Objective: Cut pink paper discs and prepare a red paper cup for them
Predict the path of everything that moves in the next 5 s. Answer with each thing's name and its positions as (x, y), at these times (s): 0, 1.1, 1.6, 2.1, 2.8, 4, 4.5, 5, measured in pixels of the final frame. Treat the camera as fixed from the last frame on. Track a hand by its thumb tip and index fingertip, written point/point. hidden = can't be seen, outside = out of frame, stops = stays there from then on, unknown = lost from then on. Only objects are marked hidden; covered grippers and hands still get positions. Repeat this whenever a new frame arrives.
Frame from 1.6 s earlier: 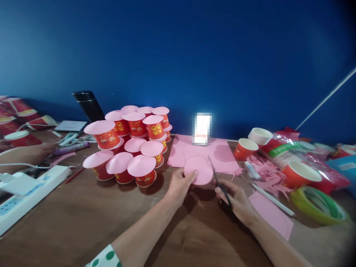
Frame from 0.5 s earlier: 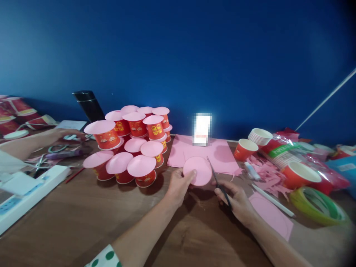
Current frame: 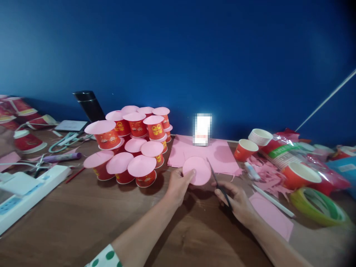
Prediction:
pink paper disc: (196, 171) (195, 170) (194, 169) (186, 165) (188, 167) (214, 188) (212, 192) (202, 186)
black-handled scissors: (217, 185) (217, 184) (219, 183) (210, 185) (216, 178) (221, 170) (221, 170) (220, 173)
left hand: (196, 169)/(195, 173) (194, 168)/(193, 172) (192, 168)/(191, 166) (187, 165)/(184, 161) (189, 166)/(184, 163) (203, 190)/(213, 186) (202, 189)/(200, 181) (194, 189)/(193, 188)
right hand: (215, 189)/(212, 186) (213, 190)/(211, 188) (215, 188)/(217, 180) (214, 196)/(219, 191) (226, 188)/(221, 177) (222, 186)/(217, 171) (221, 190)/(216, 173) (218, 180)/(224, 172)

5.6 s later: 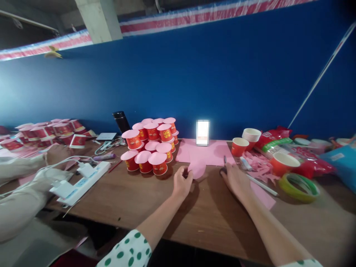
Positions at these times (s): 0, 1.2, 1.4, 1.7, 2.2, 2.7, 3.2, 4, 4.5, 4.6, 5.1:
pink paper disc: (197, 169) (187, 153) (190, 154) (191, 154) stops
black-handled scissors: (225, 166) (207, 178) (208, 180) (208, 180) (208, 180) (208, 180) (208, 180) (208, 180) (208, 180) (208, 180) (212, 181)
left hand: (192, 170)/(191, 170) (185, 157)/(182, 158) (186, 157)/(184, 158) stops
right hand: (224, 171)/(225, 167) (213, 179)/(211, 175) (210, 162)/(211, 159) (208, 160)/(210, 156) (249, 162)/(251, 165) (231, 169)/(229, 173) (236, 166)/(235, 167) (255, 157)/(256, 160) (230, 169)/(230, 169) (216, 179)/(217, 177) (219, 187)/(218, 186)

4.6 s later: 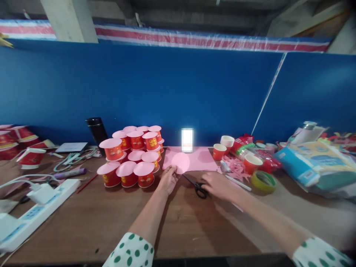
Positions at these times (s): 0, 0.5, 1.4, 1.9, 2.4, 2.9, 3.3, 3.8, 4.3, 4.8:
black-handled scissors: (196, 186) (200, 187) (197, 172) (195, 175) (194, 176) (193, 177) (193, 176) (192, 177) (191, 179) (193, 177)
right hand: (204, 184)/(205, 181) (207, 191)/(206, 190) (193, 175)/(194, 170) (193, 180)/(194, 173) (191, 182)/(193, 176) stops

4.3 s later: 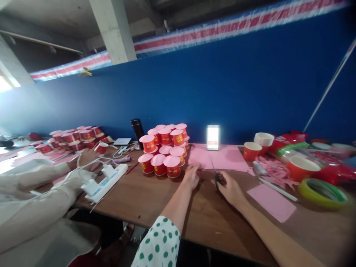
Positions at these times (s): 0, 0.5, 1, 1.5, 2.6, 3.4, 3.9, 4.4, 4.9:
pink paper disc: (202, 160) (203, 159) (207, 156) (204, 156) (206, 153) (204, 153) stops
black-handled scissors: (216, 176) (218, 174) (219, 173) (220, 166) (220, 168) (219, 172) stops
left hand: (202, 162)/(198, 165) (203, 162)/(201, 163) (207, 158)/(205, 160) (205, 158)/(203, 159) stops
right hand: (214, 180)/(215, 174) (215, 179)/(217, 174) (216, 177)/(218, 172) (215, 170)/(218, 166) (218, 171)/(217, 168) (217, 175)/(216, 170) stops

